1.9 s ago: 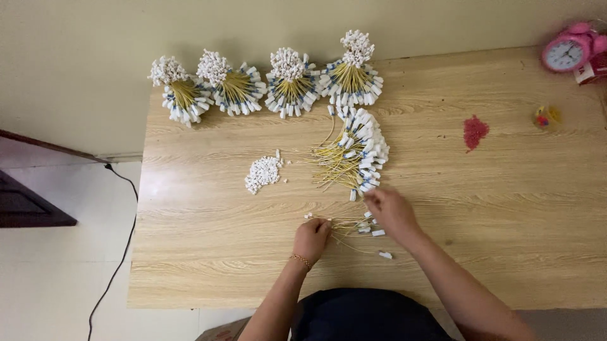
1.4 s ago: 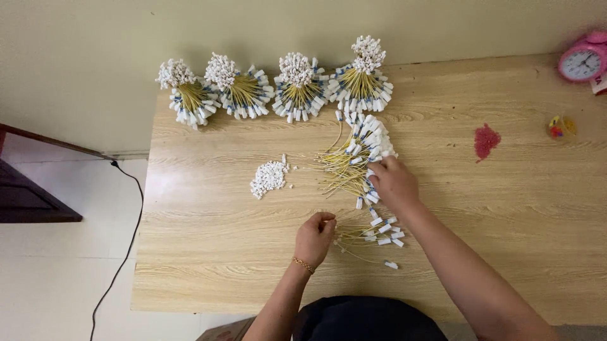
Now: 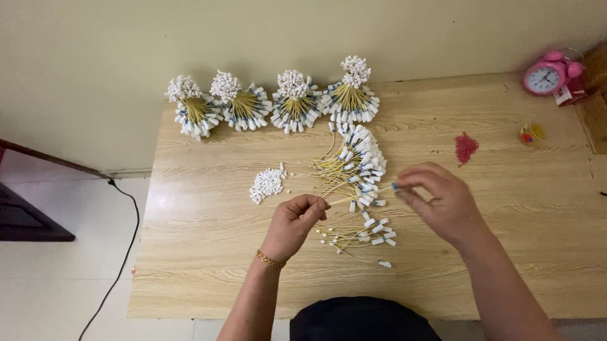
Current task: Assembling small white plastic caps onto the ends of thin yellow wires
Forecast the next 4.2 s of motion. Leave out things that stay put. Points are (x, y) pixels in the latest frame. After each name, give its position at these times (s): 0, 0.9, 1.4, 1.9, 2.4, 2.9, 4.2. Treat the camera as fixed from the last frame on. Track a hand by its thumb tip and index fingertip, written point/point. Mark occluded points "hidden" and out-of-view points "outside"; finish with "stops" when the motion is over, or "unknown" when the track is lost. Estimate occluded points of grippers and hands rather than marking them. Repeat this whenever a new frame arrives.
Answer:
yellow wire with white and blue connector: (365, 195) (364, 198) (365, 195) (373, 203) (376, 206) (379, 206) (373, 209)
small white plastic cap: hidden hidden (290, 194) (347, 196) (350, 202) (352, 202) (353, 207)
left hand: (327, 207)/(330, 210) (300, 196)/(296, 193) (297, 191)/(295, 192) (340, 196)/(347, 189) (343, 202)/(351, 196) (344, 202)/(353, 198) (347, 204)/(354, 202)
right hand: (400, 192)/(397, 186) (362, 194)/(359, 196) (355, 198)/(355, 192) (363, 203)/(363, 199) (365, 203)/(365, 206) (366, 202)/(368, 207) (359, 205)/(363, 212)

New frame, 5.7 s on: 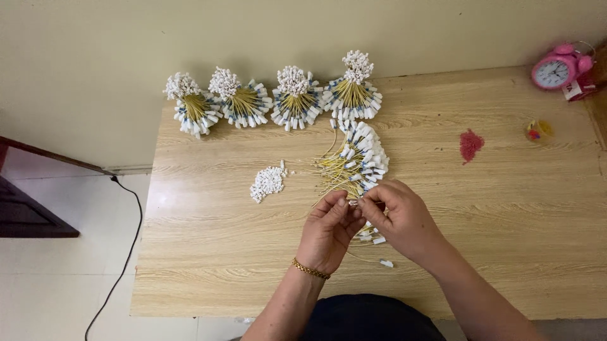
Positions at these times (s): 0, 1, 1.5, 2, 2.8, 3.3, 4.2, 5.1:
yellow wire with white and blue connector: (376, 206) (352, 222) (355, 245) (355, 245) (355, 245) (355, 245) (355, 245) hidden
yellow wire with white and blue connector: hidden hidden (339, 176) (357, 187) (360, 209) (370, 199) (376, 198) (383, 214)
small white plastic cap: (352, 203) (333, 220) hidden hidden hidden hidden hidden hidden
small white plastic cap: hidden hidden hidden hidden hidden hidden (339, 193) (347, 214)
left hand: (343, 202)/(345, 194) (332, 225)/(332, 219) (320, 225)/(320, 218) (348, 190)/(347, 187) (341, 210)/(342, 212) (300, 185)/(298, 181) (341, 197)/(335, 192) (346, 215)/(347, 208)
right hand: (359, 200)/(366, 208) (357, 218)/(358, 219) (350, 181)/(350, 176) (355, 190)/(356, 183) (345, 212)/(344, 212) (361, 197)/(361, 200) (360, 197)/(360, 195) (360, 214)/(363, 216)

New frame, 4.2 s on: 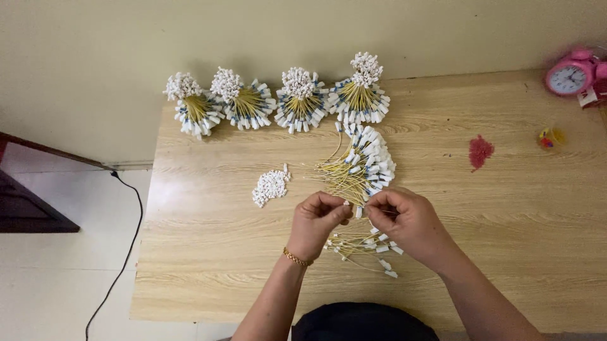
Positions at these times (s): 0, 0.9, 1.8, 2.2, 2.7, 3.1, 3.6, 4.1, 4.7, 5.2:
yellow wire with white and blue connector: (385, 210) (392, 229) (392, 222) (388, 224) (386, 230) (388, 224) (388, 227) (371, 233) (361, 244) hidden
small white plastic cap: (346, 203) (354, 226) (354, 224) (355, 226) (352, 221) (353, 222) (356, 223) (344, 228) hidden hidden
left hand: (348, 208)/(341, 201) (354, 227)/(354, 220) (351, 228)/(352, 220) (355, 227)/(355, 222) (349, 222)/(350, 218) (350, 223)/(351, 219) (353, 224)/(354, 218) (342, 230)/(342, 226) (327, 234)/(329, 228) (334, 199)/(329, 185)
right hand: (369, 210)/(368, 208) (370, 231)/(373, 233) (370, 226)/(371, 234) (366, 225)/(368, 231) (365, 229)/(362, 229) (365, 224)/(370, 226) (367, 224)/(370, 227) (357, 233)/(357, 230) (350, 173)/(351, 171) (356, 181)/(353, 177)

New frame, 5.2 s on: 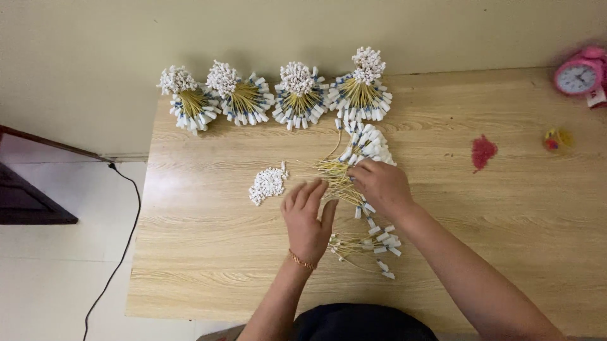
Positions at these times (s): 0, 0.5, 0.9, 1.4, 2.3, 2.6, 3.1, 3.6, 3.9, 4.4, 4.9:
yellow wire with white and blue connector: (345, 178) (377, 214) (369, 227) (367, 221) (373, 225) (376, 229) (384, 222) (387, 229) (389, 230) (396, 226) (382, 229)
small white plastic cap: hidden hidden hidden hidden hidden hidden (344, 210) (352, 220) (356, 221) (358, 222) (349, 217)
left hand: (333, 199)/(328, 185) (348, 217)/(351, 216) (346, 229)/(347, 227) (347, 224)/(349, 224) (288, 195)/(283, 190) (290, 197)/(288, 196) (340, 213)/(339, 207) (347, 222)/(351, 215) (350, 223)/(354, 216) (352, 224)/(357, 216) (343, 218)/(348, 211)
right hand: (355, 181)/(352, 177) (401, 213)/(396, 208) (375, 225)/(372, 216) (358, 220)/(356, 219) (362, 224)/(361, 224) (361, 227)/(360, 226) (365, 224)/(364, 217) (368, 231)/(365, 230) (369, 230)/(369, 230) (373, 227)/(372, 233) (363, 229)/(355, 223)

